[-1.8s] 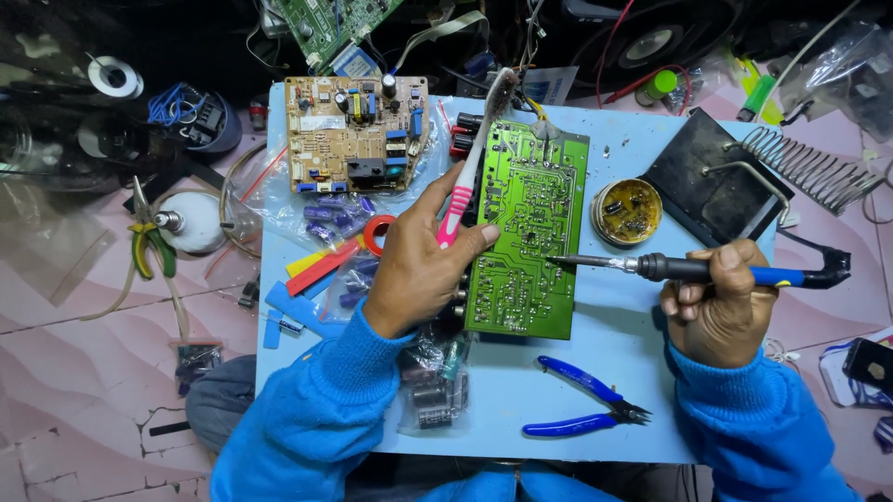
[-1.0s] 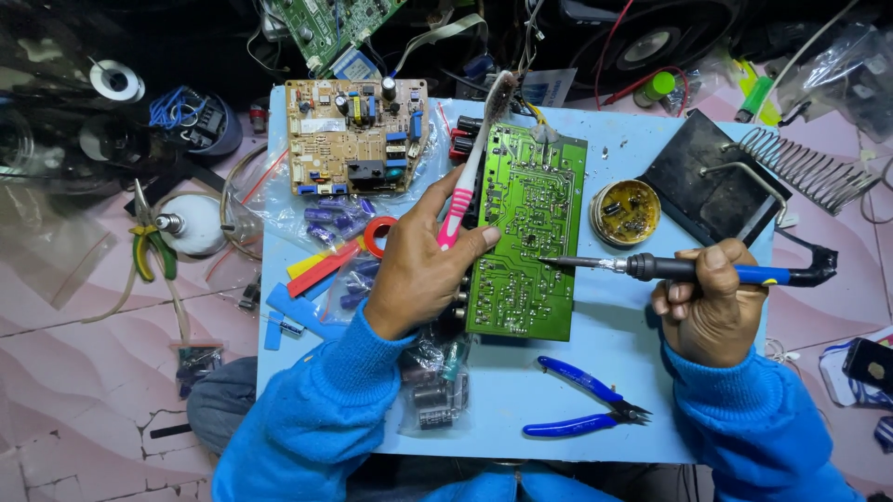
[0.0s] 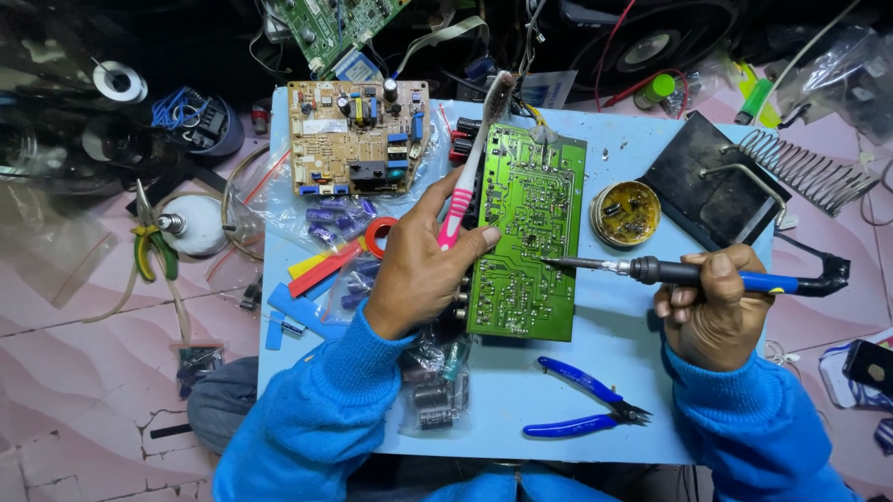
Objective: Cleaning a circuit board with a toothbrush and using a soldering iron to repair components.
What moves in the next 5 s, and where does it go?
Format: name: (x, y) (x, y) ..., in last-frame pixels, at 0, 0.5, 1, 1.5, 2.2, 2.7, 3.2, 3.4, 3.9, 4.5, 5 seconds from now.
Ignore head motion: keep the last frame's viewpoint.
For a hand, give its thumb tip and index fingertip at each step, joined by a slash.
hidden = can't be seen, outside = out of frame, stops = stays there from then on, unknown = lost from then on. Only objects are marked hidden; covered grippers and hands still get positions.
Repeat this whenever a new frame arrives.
blue and black soldering iron: (682, 275) (699, 326) (640, 361) (625, 357) (619, 356) (629, 361) (624, 358) (627, 357) (643, 355) (630, 361) (629, 355)
right hand: (722, 256)/(699, 262) (739, 359)/(743, 330) (641, 404)/(654, 374) (616, 391)/(633, 369) (609, 389)/(623, 368) (619, 396)/(639, 377) (616, 394)/(634, 373) (618, 392)/(638, 370) (636, 391)/(661, 369) (622, 392)/(642, 369) (621, 386)/(643, 365)

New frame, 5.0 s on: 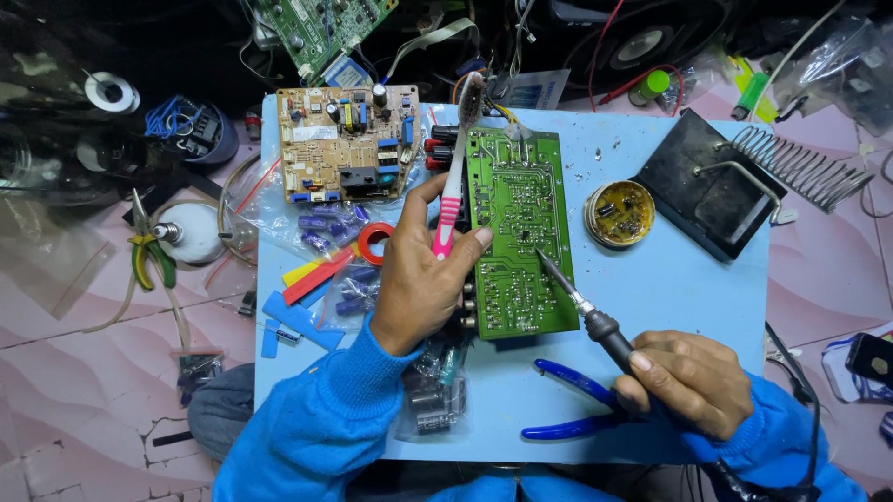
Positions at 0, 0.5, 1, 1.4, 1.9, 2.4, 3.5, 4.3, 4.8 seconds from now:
blue and black soldering iron: (625, 354) (632, 358) (626, 359) (649, 360) (664, 356) (649, 354) (676, 304) (678, 307) (710, 301)
right hand: (618, 386)/(639, 365) (627, 397)/(649, 370) (620, 390)/(640, 366) (651, 410)/(669, 369) (665, 381)/(692, 357) (649, 382)/(673, 359) (706, 305)/(713, 302) (713, 308)/(714, 302) (754, 293)/(741, 291)

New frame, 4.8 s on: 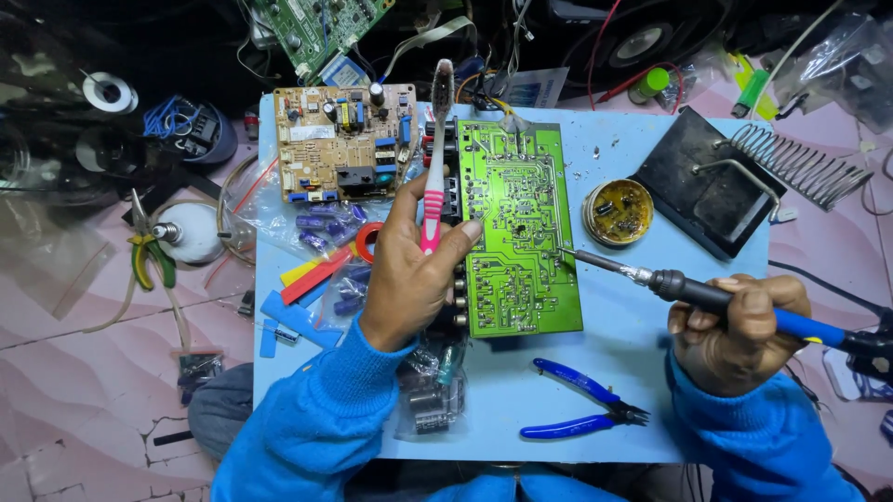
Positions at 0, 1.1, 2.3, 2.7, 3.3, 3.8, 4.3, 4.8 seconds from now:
pink and white toothbrush: (437, 166) (459, 173) (461, 173) (460, 174) (462, 174) (461, 175) (462, 175) (472, 184)
blue and black soldering iron: (710, 298) (657, 345) (643, 338) (636, 340) (641, 341) (642, 339) (657, 336) (659, 333)
right hand: (754, 291)/(742, 289) (680, 391)/(682, 339) (648, 355)/(663, 331) (640, 363)/(653, 334) (644, 362)/(659, 337) (645, 359)/(661, 337) (663, 355)/(682, 331) (663, 344)/(682, 332)

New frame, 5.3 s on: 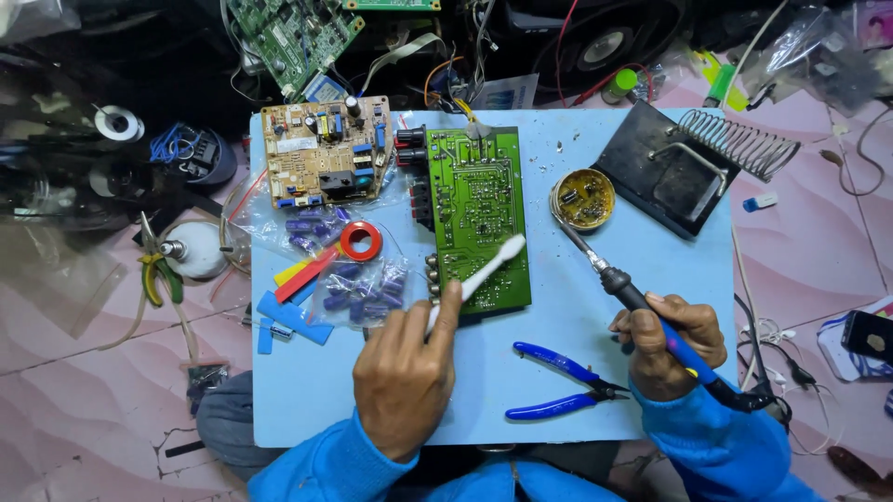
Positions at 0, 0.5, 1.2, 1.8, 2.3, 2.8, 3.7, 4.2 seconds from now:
pink and white toothbrush: (460, 294) (457, 295) (438, 278) stops
blue and black soldering iron: (636, 304) (638, 303) (605, 317) (614, 309) (649, 236) (640, 235) stops
left hand: (437, 322)/(449, 277) (436, 322)/(447, 284) (426, 303)/(427, 268) stops
right hand: (643, 315)/(663, 303) (641, 312)/(659, 304) (605, 329)/(617, 309) (614, 326)/(629, 299) (666, 220)/(651, 224) (655, 219)/(644, 223) stops

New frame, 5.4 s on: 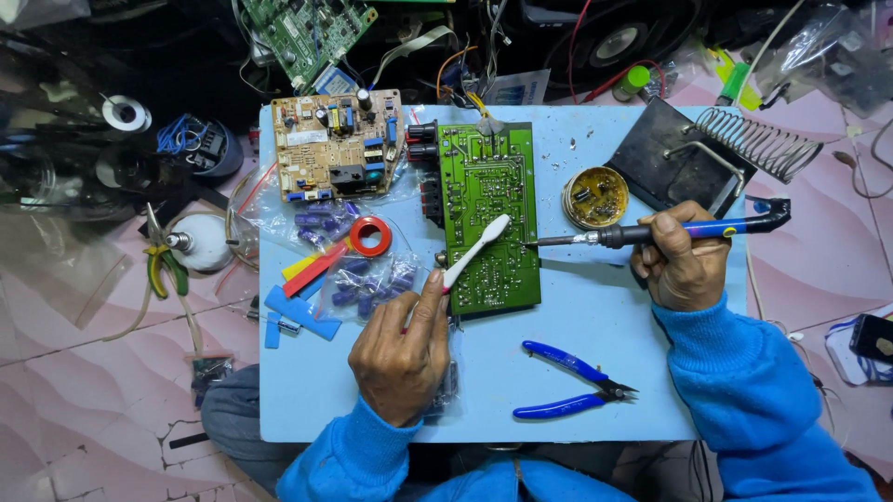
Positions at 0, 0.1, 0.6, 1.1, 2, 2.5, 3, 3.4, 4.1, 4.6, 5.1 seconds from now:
pink and white toothbrush: (448, 278) (448, 277) (448, 277) (450, 206) (449, 190) (445, 212) (468, 303) (477, 309) (475, 298) (464, 304) (430, 265)
blue and black soldering iron: (650, 233) (649, 232) (650, 233) (650, 236) (645, 241) (648, 241) (660, 230) (671, 228) (667, 227) (664, 228) (655, 240)
left hand: (436, 302)/(436, 271) (436, 302)/(436, 271) (435, 300)/(434, 270) (449, 229)/(428, 226) (457, 213)/(430, 177) (429, 235)/(424, 204) (454, 324)/(452, 286) (460, 327)/(460, 291) (460, 314)/(459, 282) (451, 319)/(448, 286) (418, 281)/(412, 253)
right hand: (663, 216)/(654, 223) (662, 218)/(653, 222) (661, 218)/(653, 222) (653, 236)/(650, 222) (657, 249)/(652, 227) (659, 247)/(654, 229) (673, 235)/(668, 219) (687, 231)/(681, 216) (684, 230)/(675, 216) (679, 231)/(672, 216) (670, 245)/(663, 228)

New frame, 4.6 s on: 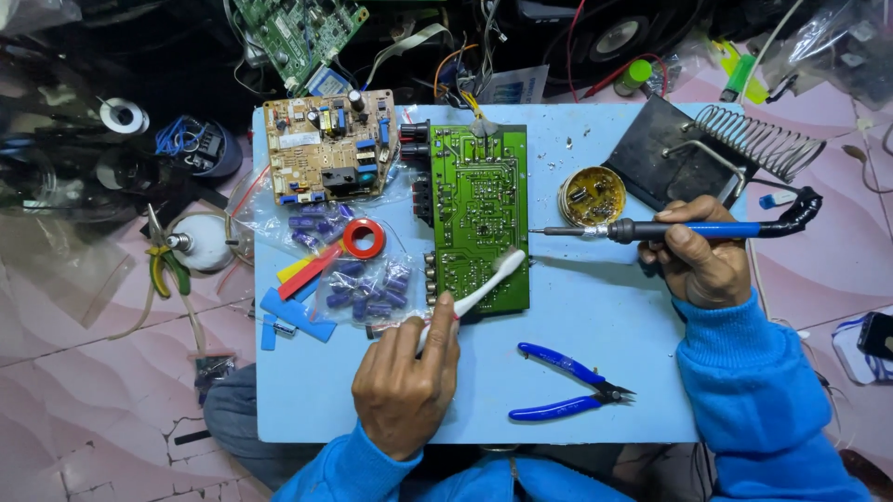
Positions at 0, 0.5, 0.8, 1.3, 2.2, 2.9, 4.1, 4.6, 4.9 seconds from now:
pink and white toothbrush: (459, 308) (425, 269) (427, 271) (428, 272) (469, 324) (452, 307) (428, 285) stops
blue and black soldering iron: (663, 230) (653, 243) (650, 244) (645, 245) (676, 230) (658, 242) (646, 245) stops
left hand: (446, 323)/(443, 291) (413, 285)/(406, 258) (413, 287)/(408, 258) (415, 287)/(409, 260) (452, 332)/(449, 300) (435, 321)/(429, 293) (411, 301)/(406, 272) stops
right hand: (678, 234)/(671, 219) (669, 248)/(661, 230) (663, 252)/(655, 233) (656, 251)/(650, 232) (693, 231)/(688, 219) (674, 246)/(666, 231) (656, 249)/(651, 232) stops

